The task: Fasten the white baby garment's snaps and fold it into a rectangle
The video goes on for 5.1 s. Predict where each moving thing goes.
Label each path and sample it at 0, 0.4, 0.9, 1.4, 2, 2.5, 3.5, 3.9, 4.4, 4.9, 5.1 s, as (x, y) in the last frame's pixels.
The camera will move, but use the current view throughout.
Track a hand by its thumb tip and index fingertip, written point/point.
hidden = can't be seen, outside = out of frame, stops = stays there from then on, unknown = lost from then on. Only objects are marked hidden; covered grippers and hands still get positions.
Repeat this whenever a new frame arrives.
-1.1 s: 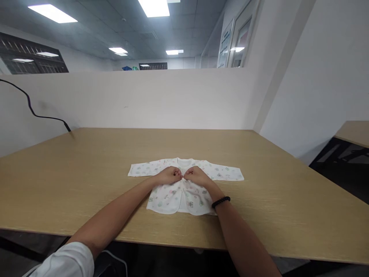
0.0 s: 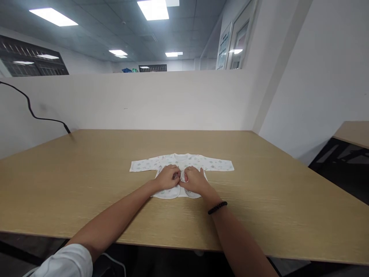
white patterned baby garment: (181, 175) (181, 176) (182, 176) (182, 176) (181, 177) (182, 177) (185, 185) (186, 153) (192, 172) (189, 175) (187, 186)
left hand: (177, 178)/(179, 179) (179, 183)/(180, 182) (179, 184)/(181, 184) (179, 184)/(179, 183) (178, 184)/(178, 183) (177, 177)/(178, 165) (165, 159)/(165, 159) (167, 163)/(165, 163) (179, 172)/(172, 176) (176, 190)/(185, 177) (182, 188)/(183, 181)
right hand: (180, 183)/(186, 182) (186, 180)/(185, 179) (187, 181)/(184, 181) (185, 184)/(183, 183) (185, 182)/(185, 184) (190, 171)/(190, 173) (205, 161)/(203, 159) (210, 156)/(209, 161) (217, 161)/(214, 151) (189, 177)/(195, 168) (193, 169)/(198, 171)

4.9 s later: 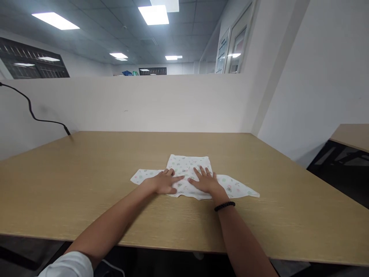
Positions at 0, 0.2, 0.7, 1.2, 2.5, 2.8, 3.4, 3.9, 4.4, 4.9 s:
white patterned baby garment: (189, 177) (187, 188) (186, 192) (182, 192) (183, 191) (183, 191) (182, 189) (179, 187) stops
left hand: (175, 192)/(184, 179) (182, 190)/(182, 183) (173, 175)/(173, 168) (166, 167)/(168, 167) (179, 176)/(177, 166) (175, 175)/(175, 166) (188, 192)/(188, 176) (185, 191)/(187, 174) unknown
right hand: (188, 179)/(194, 170) (192, 171)/(197, 173) (202, 171)/(201, 166) (201, 170)/(198, 164) (190, 175)/(190, 167) (195, 172)/(197, 165) (224, 187)/(225, 186) (231, 180)/(227, 170) (211, 171)/(207, 159) (198, 163)/(197, 161)

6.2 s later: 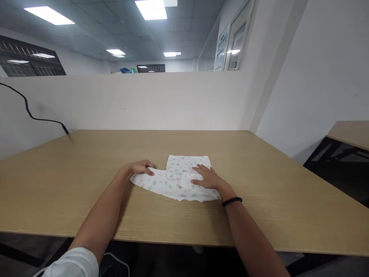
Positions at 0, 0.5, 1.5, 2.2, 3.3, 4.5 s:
white patterned baby garment: (184, 179) (185, 180) (187, 180) (186, 201) (184, 193) (183, 193)
left hand: (153, 177)/(149, 175) (164, 161)/(166, 161) (183, 182)/(188, 168) (156, 255)/(167, 210) (162, 188)/(155, 172) (186, 191)/(184, 175)
right hand: (191, 182)/(193, 169) (188, 184)/(185, 176) (194, 171)/(191, 167) (209, 259)/(197, 218) (207, 182)/(207, 173) (182, 193)/(189, 176)

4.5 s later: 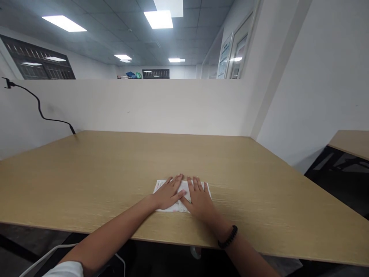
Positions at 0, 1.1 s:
left hand: (185, 193)/(184, 177) (168, 180)/(164, 182)
right hand: (181, 196)/(188, 179) (216, 187)/(218, 189)

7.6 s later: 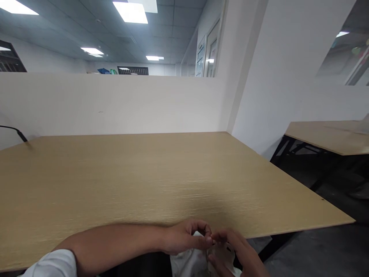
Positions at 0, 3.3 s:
right hand: (213, 253)/(211, 244) (217, 243)/(215, 244)

